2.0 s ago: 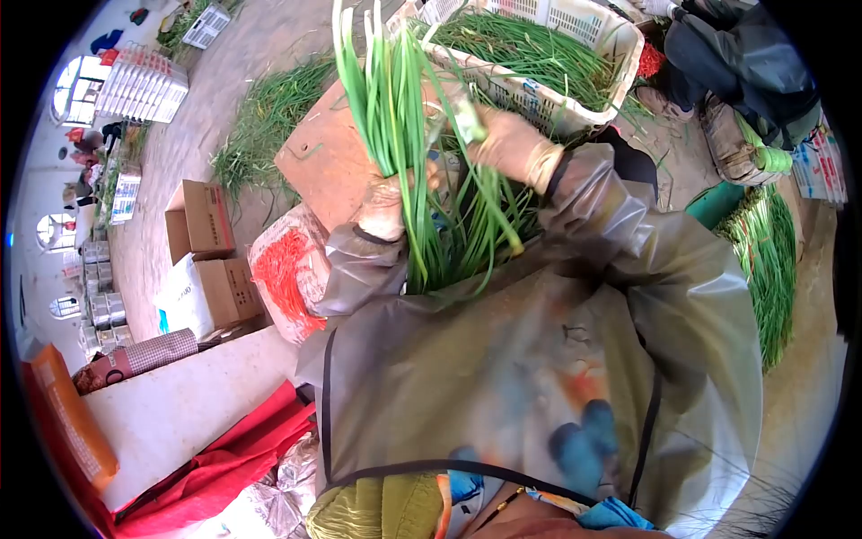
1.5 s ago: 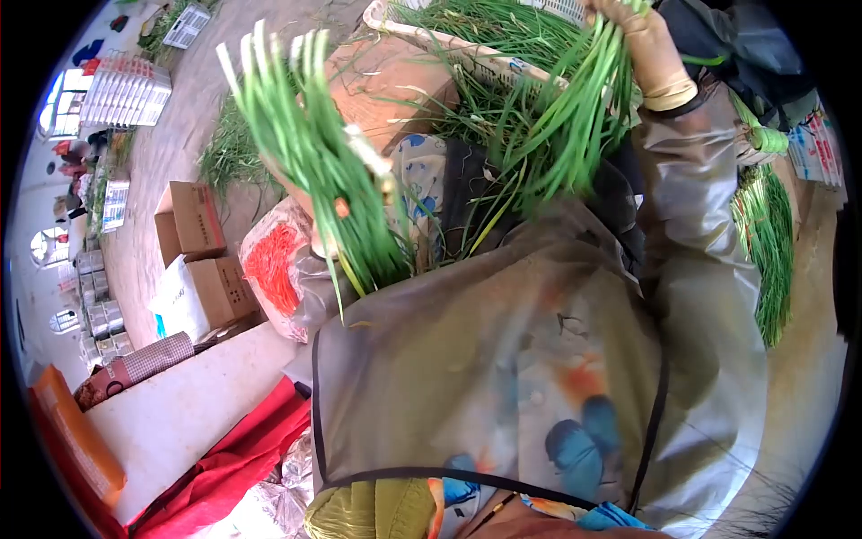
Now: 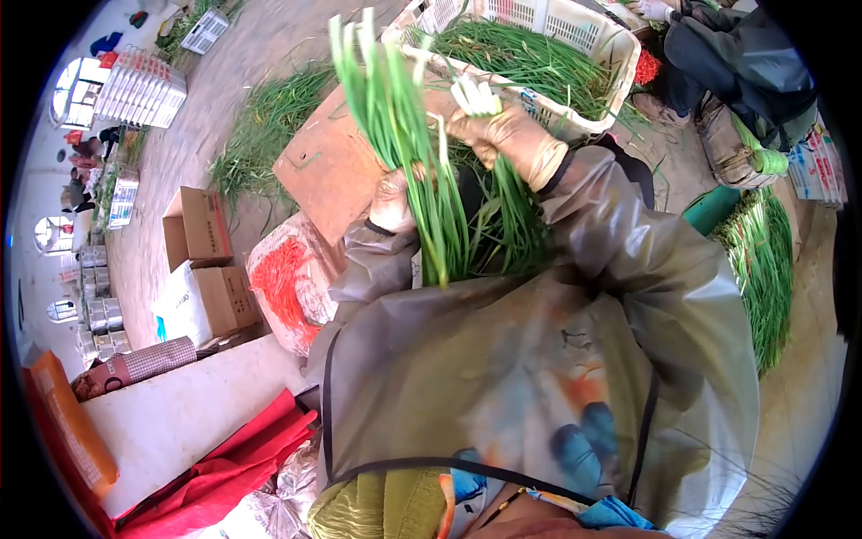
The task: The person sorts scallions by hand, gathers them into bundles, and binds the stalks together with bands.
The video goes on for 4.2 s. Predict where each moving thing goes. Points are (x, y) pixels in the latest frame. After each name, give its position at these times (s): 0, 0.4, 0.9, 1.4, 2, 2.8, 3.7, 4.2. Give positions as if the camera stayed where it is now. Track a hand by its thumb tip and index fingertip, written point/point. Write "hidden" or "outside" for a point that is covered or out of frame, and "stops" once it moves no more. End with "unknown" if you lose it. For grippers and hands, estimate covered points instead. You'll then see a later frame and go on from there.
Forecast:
bundle of cleaned scallions: (509, 189) (507, 203) (559, 147) (509, 192) (516, 186) (537, 179) (513, 190) (480, 210)
loose handful of scallions: (407, 148) (414, 155) (368, 195) (423, 150) (430, 160) (400, 164) (411, 162) (393, 142)
left hand: (417, 172)/(433, 159) (428, 188)/(443, 171) (388, 221)/(392, 210) (448, 196)/(444, 171) (448, 209)/(446, 182) (429, 223)/(426, 188) (431, 228)/(427, 200) (426, 188)/(421, 161)
right hand: (450, 129)/(447, 121) (448, 151)/(456, 154) (522, 67)/(517, 75) (464, 156)/(461, 118) (471, 137)/(471, 135) (505, 123)/(505, 120) (456, 121)/(459, 108) (435, 180)/(431, 164)

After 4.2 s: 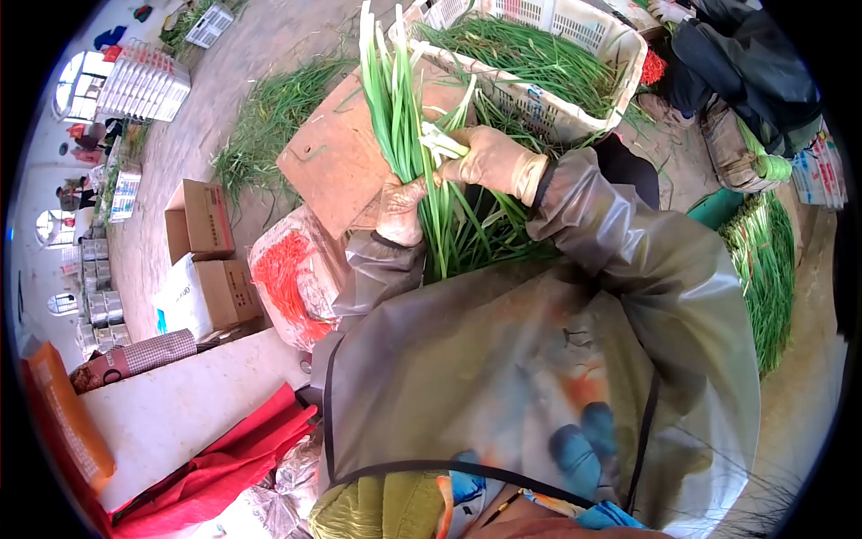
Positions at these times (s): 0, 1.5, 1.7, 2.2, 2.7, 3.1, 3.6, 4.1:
bundle of cleaned scallions: (488, 205) (509, 172) (531, 160) (528, 163) (501, 175) (525, 155) (510, 166) (525, 177)
loose handful of scallions: (401, 135) (422, 150) (417, 151) (410, 151) (441, 146) (432, 139) (422, 151) (460, 152)
left hand: (433, 181)/(429, 155) (442, 210)/(442, 177) (441, 212)/(443, 173) (420, 207)/(430, 179) (446, 195)/(451, 164) (450, 198)/(442, 157) (434, 181)/(442, 160) (474, 179)/(485, 169)
right hand: (443, 173)/(439, 157) (479, 100)/(476, 94) (509, 76)/(499, 76) (494, 85)/(485, 86) (459, 112)/(461, 106) (505, 78)/(493, 75) (496, 99)/(486, 98) (517, 127)/(502, 120)

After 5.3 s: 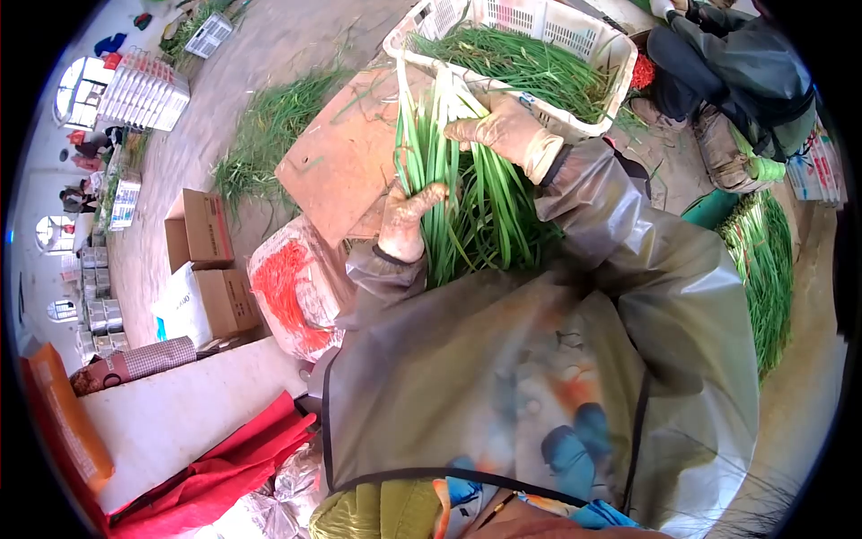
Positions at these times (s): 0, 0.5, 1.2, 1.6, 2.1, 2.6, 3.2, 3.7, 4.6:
bundle of cleaned scallions: (496, 182) (538, 155) (502, 170) (497, 171) (536, 167) (503, 188) (496, 190) (482, 198) (496, 203)
loose handful of scallions: (424, 162) (406, 156) (450, 162) (450, 158) (426, 158) (428, 158) (429, 138) (418, 131) (417, 137)
left hand: (438, 187)/(440, 172) (420, 176)/(425, 169) (470, 189)/(464, 166) (455, 177)/(456, 167) (432, 172)/(432, 165) (428, 162)/(430, 157) (435, 169)/(439, 163) (425, 166)/(426, 164) (420, 156)/(436, 165)
right hand: (448, 127)/(450, 114) (509, 93)/(507, 79) (468, 115)/(467, 102) (469, 116)/(470, 109) (504, 110)/(501, 98) (473, 139)/(477, 119) (462, 149)/(464, 134) (457, 158)/(460, 138) (471, 179)/(467, 168)

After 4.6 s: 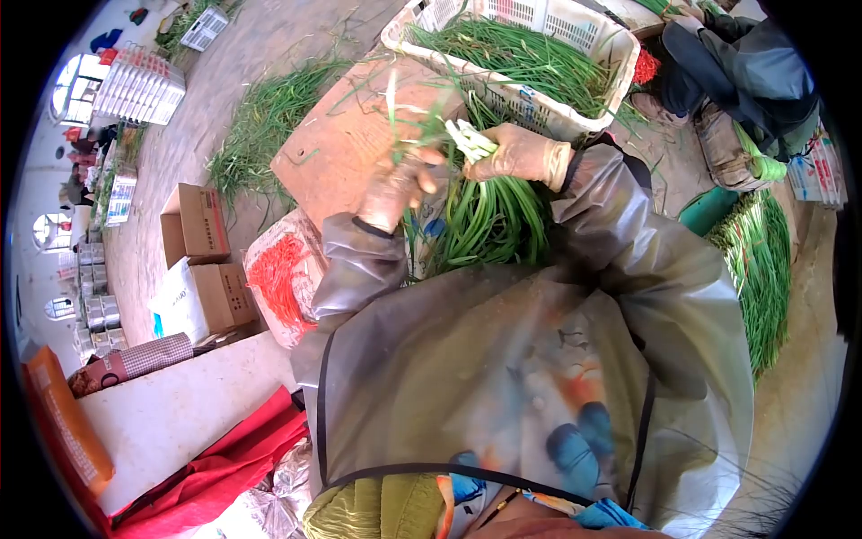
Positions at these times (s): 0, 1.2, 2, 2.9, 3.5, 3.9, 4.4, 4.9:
bundle of cleaned scallions: (496, 199) (621, 95) (500, 190) (362, 136) (331, 205) (381, 213) (374, 197) (389, 168)
red tying string: hidden hidden hidden hidden hidden hidden (289, 250) (310, 164)
left hand: (418, 152)/(434, 160) (478, 178)/(463, 142) (523, 177)/(544, 146) (475, 179)/(477, 178) (290, 191)/(293, 174) (313, 260)/(312, 261) (305, 246)/(300, 242) (367, 124)/(362, 120)
right hand: (470, 176)/(466, 163) (617, 13)/(611, 4) (492, 29)/(474, 33) (512, 102)/(504, 103) (328, 247)/(328, 225) (348, 204)/(350, 207) (349, 198)/(352, 199) (363, 167)/(365, 167)

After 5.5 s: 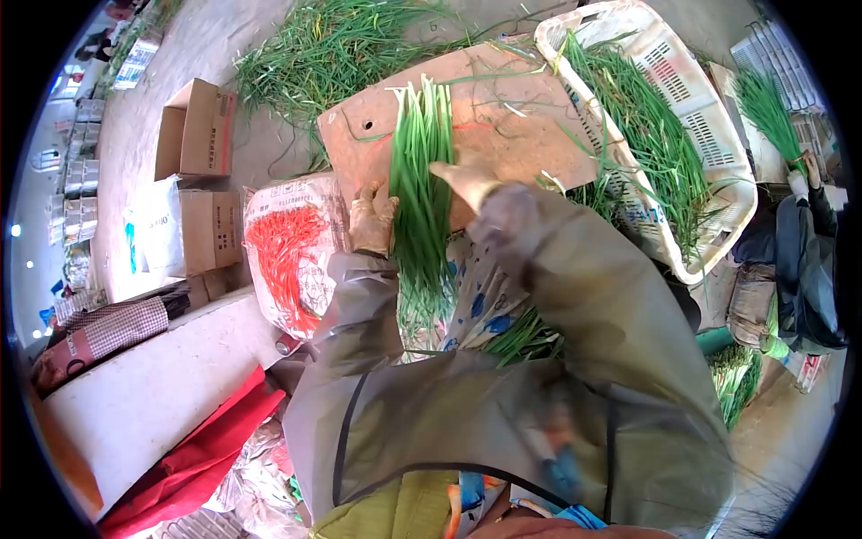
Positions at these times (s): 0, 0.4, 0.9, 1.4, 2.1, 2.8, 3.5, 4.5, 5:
bundle of cleaned scallions: (422, 182) (398, 173) stops
bunch of untrimmed scallions: hidden hidden hidden (649, 180) (660, 162) (760, 288) (619, 433) (622, 406) (651, 430)
left hand: (392, 200)/(377, 183) (533, 227)/(531, 197) (589, 310)/(592, 290) (628, 169)/(636, 140) (663, 228)/(674, 224) (695, 346)/(752, 319) (594, 450)/(596, 412) (589, 421)/(604, 386) (593, 444)/(612, 407)
right hand: (436, 167)/(449, 158) (576, 291)/(576, 272) (694, 225)/(695, 223) (663, 221)/(666, 221) (675, 208)/(678, 207) (751, 362)/(754, 328) (722, 397)/(716, 378) (690, 380)/(679, 372) (763, 399)/(754, 394)

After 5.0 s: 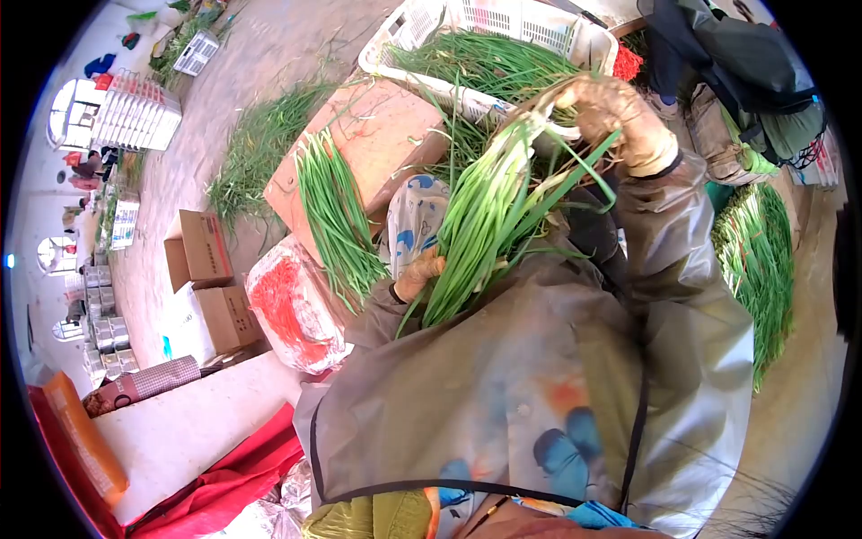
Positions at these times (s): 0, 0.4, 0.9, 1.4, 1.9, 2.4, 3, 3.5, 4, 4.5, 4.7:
bunch of untrimmed scallions: (482, 216) (483, 227) (406, 228) (396, 229) (384, 234) (371, 228) (351, 202) (418, 181) (418, 193) (408, 196) (405, 197)
left hand: (442, 264)/(483, 244) (444, 261)/(481, 241) (387, 251)/(431, 242) (376, 243)/(420, 220) (355, 275)/(405, 232) (370, 286)/(391, 226) (368, 253)/(391, 194) (430, 228)/(449, 183) (418, 233)/(444, 192) (415, 242)/(436, 208) (410, 241)/(430, 207)
right hand: (580, 91)/(565, 99) (631, 52)/(606, 53) (655, 65)/(630, 57) (518, 137)/(507, 139) (564, 65)/(550, 62) (588, 46)/(571, 46) (510, 86)/(491, 85) (448, 167)/(437, 147) (464, 160)/(456, 150) (490, 128)/(488, 135) (546, 113)/(544, 97)

